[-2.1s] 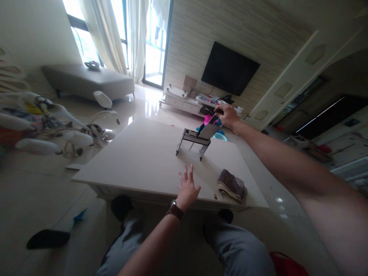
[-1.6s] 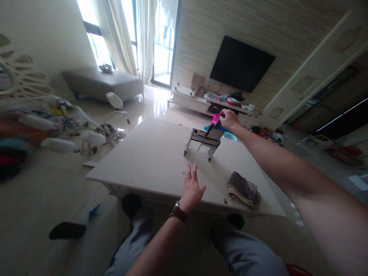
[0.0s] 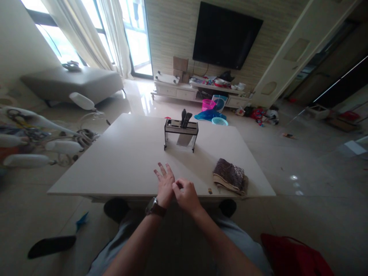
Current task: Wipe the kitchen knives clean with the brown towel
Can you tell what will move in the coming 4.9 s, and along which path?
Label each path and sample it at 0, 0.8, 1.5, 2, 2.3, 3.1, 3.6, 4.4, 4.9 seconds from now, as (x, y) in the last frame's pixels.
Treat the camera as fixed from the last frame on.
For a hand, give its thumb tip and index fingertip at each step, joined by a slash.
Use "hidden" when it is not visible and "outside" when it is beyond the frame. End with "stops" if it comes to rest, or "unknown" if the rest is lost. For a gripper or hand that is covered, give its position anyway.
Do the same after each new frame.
right hand: (174, 184)/(175, 191) (177, 186)/(175, 188) (172, 192)/(172, 191) (175, 191)/(174, 191) stops

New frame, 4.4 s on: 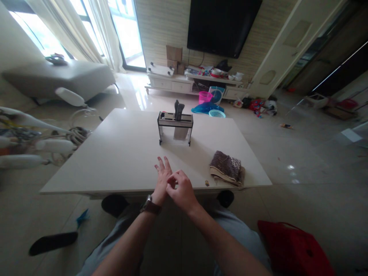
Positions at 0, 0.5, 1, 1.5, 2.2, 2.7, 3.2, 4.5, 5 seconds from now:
brown patterned towel: (227, 168) (227, 168) (227, 168) (227, 168) (227, 168) (227, 168) hidden (205, 174) (209, 174)
right hand: (170, 185)/(167, 185) (170, 187)/(167, 187) (170, 192)/(166, 193) (168, 194)/(164, 192) (168, 191)/(167, 190) (214, 165)/(215, 164) unknown

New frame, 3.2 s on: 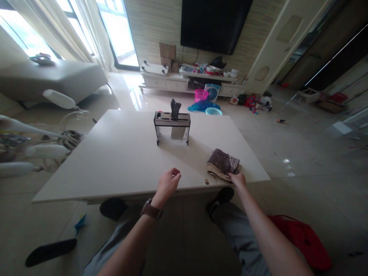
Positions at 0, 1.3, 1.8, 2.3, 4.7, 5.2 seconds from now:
brown patterned towel: hidden (206, 173) (210, 173) (210, 168) (226, 158) (240, 155)
black-handled honing steel: (173, 107) (173, 107) (173, 107) (173, 107) hidden (196, 129)
left hand: (180, 174)/(181, 175) (185, 170)/(193, 169) (186, 168)/(192, 167) (168, 164)/(172, 160) unknown

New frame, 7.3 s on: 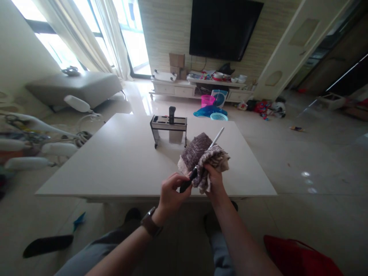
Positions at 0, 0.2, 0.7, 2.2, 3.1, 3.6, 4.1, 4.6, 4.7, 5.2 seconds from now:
brown patterned towel: (204, 159) (189, 160) (182, 168) (184, 166) (181, 158) (180, 157) (174, 154) (177, 156) (176, 157) (187, 154)
black-handled honing steel: (204, 157) (190, 159) (186, 167) (193, 163) (175, 149) (183, 149) (177, 140) (191, 151) (192, 153) (195, 156)
left hand: (190, 185)/(188, 181) (179, 188)/(178, 187) (161, 197)/(167, 186) (174, 183)/(175, 182) (163, 169)/(162, 170) (169, 169)/(171, 168) (167, 165)/(168, 166) (173, 172)/(174, 173) (173, 174)/(175, 174) (176, 173)/(176, 173)
right hand: (201, 163)/(205, 160) (186, 165)/(189, 164) (176, 172)/(182, 169) (178, 169)/(181, 169) (176, 160)/(180, 159) (172, 161)/(177, 159) (182, 158)/(180, 155) (171, 162)/(178, 163) (172, 161)/(179, 163) (185, 155)/(190, 157)

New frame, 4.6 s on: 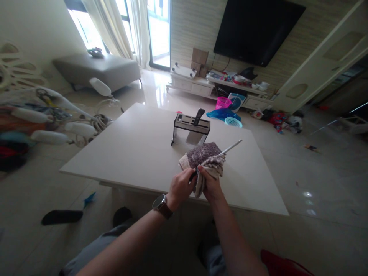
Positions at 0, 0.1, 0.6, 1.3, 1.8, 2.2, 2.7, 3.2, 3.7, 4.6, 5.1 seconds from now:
brown patterned towel: (204, 161) (203, 162) (211, 160) (204, 161) (208, 161) (212, 162) (211, 161) (212, 163) (206, 162) (209, 161) (219, 162)
black-handled honing steel: (216, 158) (217, 160) (219, 164) (214, 159) (217, 159) (213, 157) (216, 161) (207, 152) (214, 155) (214, 160) (212, 163)
left hand: (196, 175)/(196, 176) (195, 177)/(197, 178) (198, 177)/(197, 176) (195, 175)/(196, 174) (197, 176)/(197, 175) (196, 174)/(196, 173) (197, 174)/(198, 173) (193, 170)/(192, 169) stops
right hand: (199, 166)/(202, 168) (199, 166)/(203, 168) (211, 161)/(214, 163) (201, 165)/(203, 167) (204, 163)/(209, 163) (208, 161)/(212, 162) (206, 162)/(211, 162) (209, 161)/(212, 161) (203, 165)/(205, 167) (204, 164)/(209, 162) (219, 161)/(221, 162)

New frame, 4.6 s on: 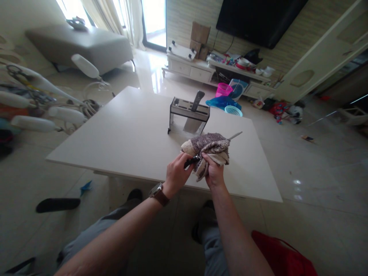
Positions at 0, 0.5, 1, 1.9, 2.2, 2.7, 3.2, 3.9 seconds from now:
brown patterned towel: (207, 150) (218, 151) (208, 150) (206, 151) stops
right hand: (202, 153)/(207, 152) (218, 150)/(220, 151) (209, 153)/(209, 154) (205, 153)/(207, 153) stops

